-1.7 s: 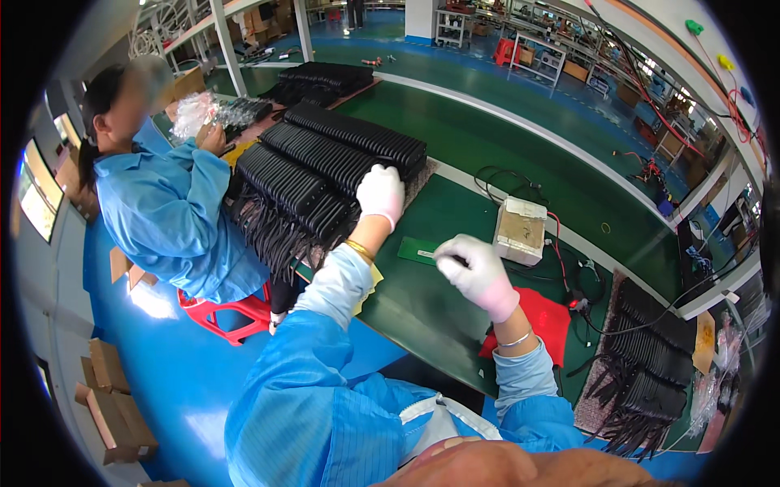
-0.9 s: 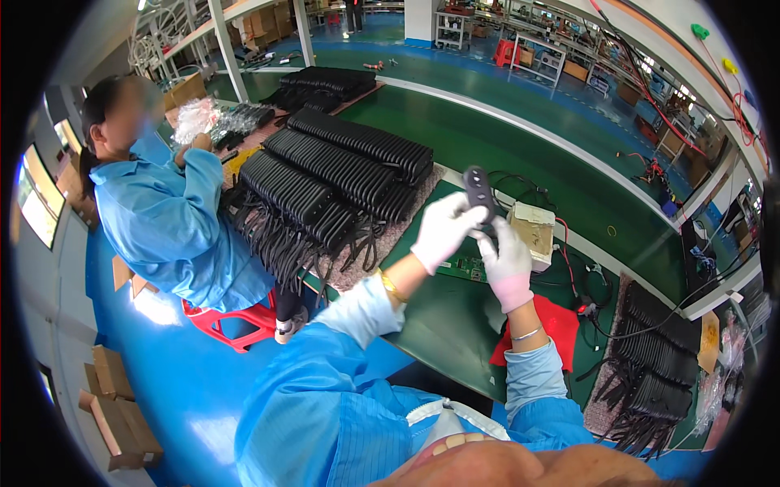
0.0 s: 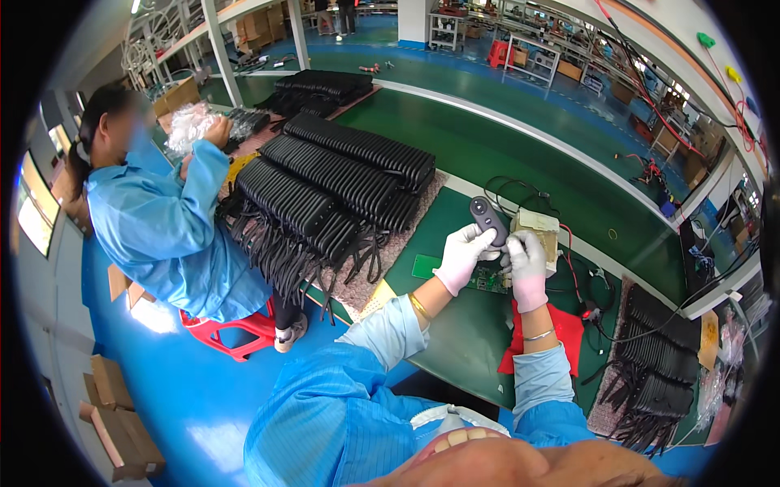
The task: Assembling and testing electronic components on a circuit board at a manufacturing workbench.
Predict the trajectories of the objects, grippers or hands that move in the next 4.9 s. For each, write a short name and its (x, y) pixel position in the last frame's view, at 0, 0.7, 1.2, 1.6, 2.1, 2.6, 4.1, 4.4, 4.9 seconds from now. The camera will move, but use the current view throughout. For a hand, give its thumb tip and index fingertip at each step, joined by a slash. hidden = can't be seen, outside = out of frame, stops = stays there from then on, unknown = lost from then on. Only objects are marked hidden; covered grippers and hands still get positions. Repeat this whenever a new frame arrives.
black remote control: (489, 222) (489, 222) (477, 209) (483, 216) (484, 215) (497, 224) (513, 250) (503, 234) (508, 242)
left hand: (491, 234)/(494, 233) (491, 235)/(496, 233) (478, 222)/(482, 219) (483, 230)/(487, 226) (485, 230)/(490, 225) (490, 242)/(495, 233) (503, 262)/(500, 261) (498, 246)/(501, 242) (501, 255)/(504, 250)
right hand: (511, 241)/(509, 240) (511, 246)/(508, 247) (593, 419)/(605, 410) (590, 425)/(595, 414) (578, 423)/(584, 412) (569, 319)/(581, 287) (527, 292)/(537, 265) (573, 388)/(594, 367) (555, 321)/(571, 289)

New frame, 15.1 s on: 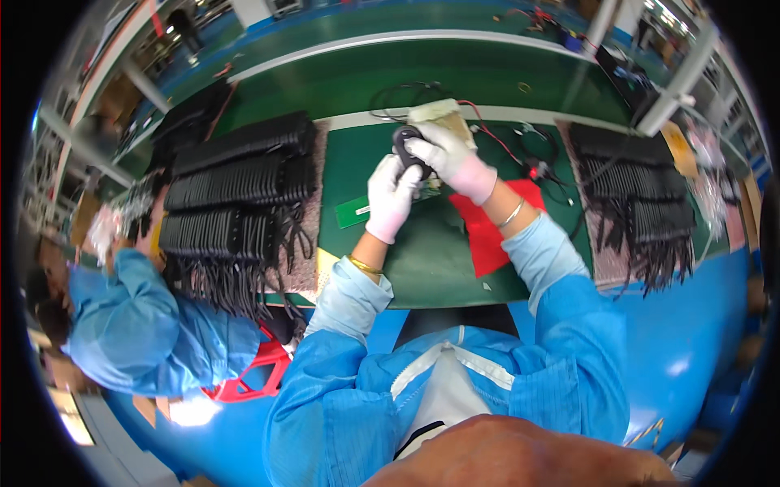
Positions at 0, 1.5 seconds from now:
black remote control: (411, 151) (427, 161)
right hand: (420, 141)/(409, 134) (439, 153)/(429, 135)

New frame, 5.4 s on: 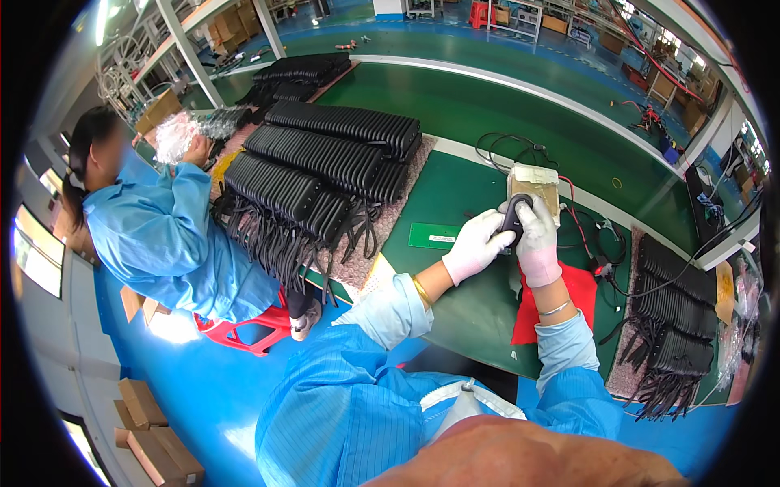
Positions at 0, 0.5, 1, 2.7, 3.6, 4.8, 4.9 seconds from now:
black remote control: hidden (515, 219) hidden (515, 218) (480, 185) stops

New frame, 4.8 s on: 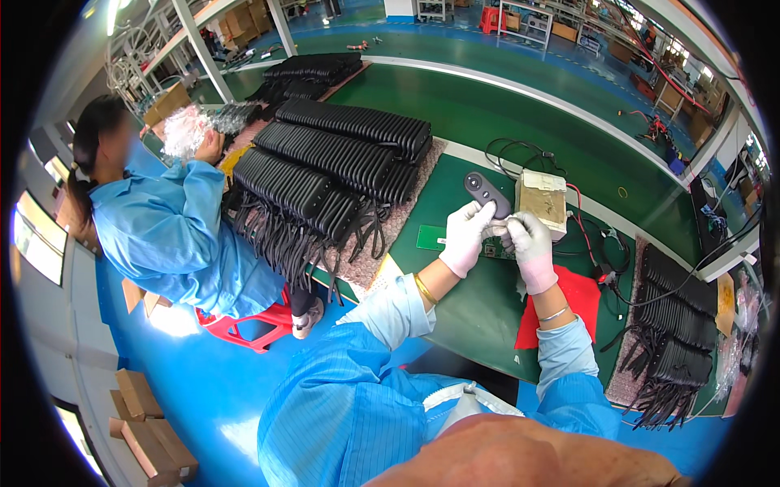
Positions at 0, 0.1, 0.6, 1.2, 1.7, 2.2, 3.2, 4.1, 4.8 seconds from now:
black remote control: (487, 196) (487, 196) (489, 194) (505, 205) (501, 200) (507, 199) (528, 236) (675, 355) hidden
left hand: (489, 205)/(497, 208) (490, 206)/(498, 209) (489, 206)/(497, 209) (502, 219)/(500, 196) (508, 228)/(506, 197) (502, 226)/(511, 202) (539, 280)/(536, 262) (519, 285)/(528, 264) (507, 278)/(522, 265)
right hand: (513, 223)/(506, 225) (513, 223)/(506, 225) (512, 224)/(506, 227) (512, 228)/(508, 211) (516, 224)/(513, 206) (517, 226)/(511, 212) (541, 232)/(527, 224) (663, 353)/(667, 361) (666, 303)/(680, 299)

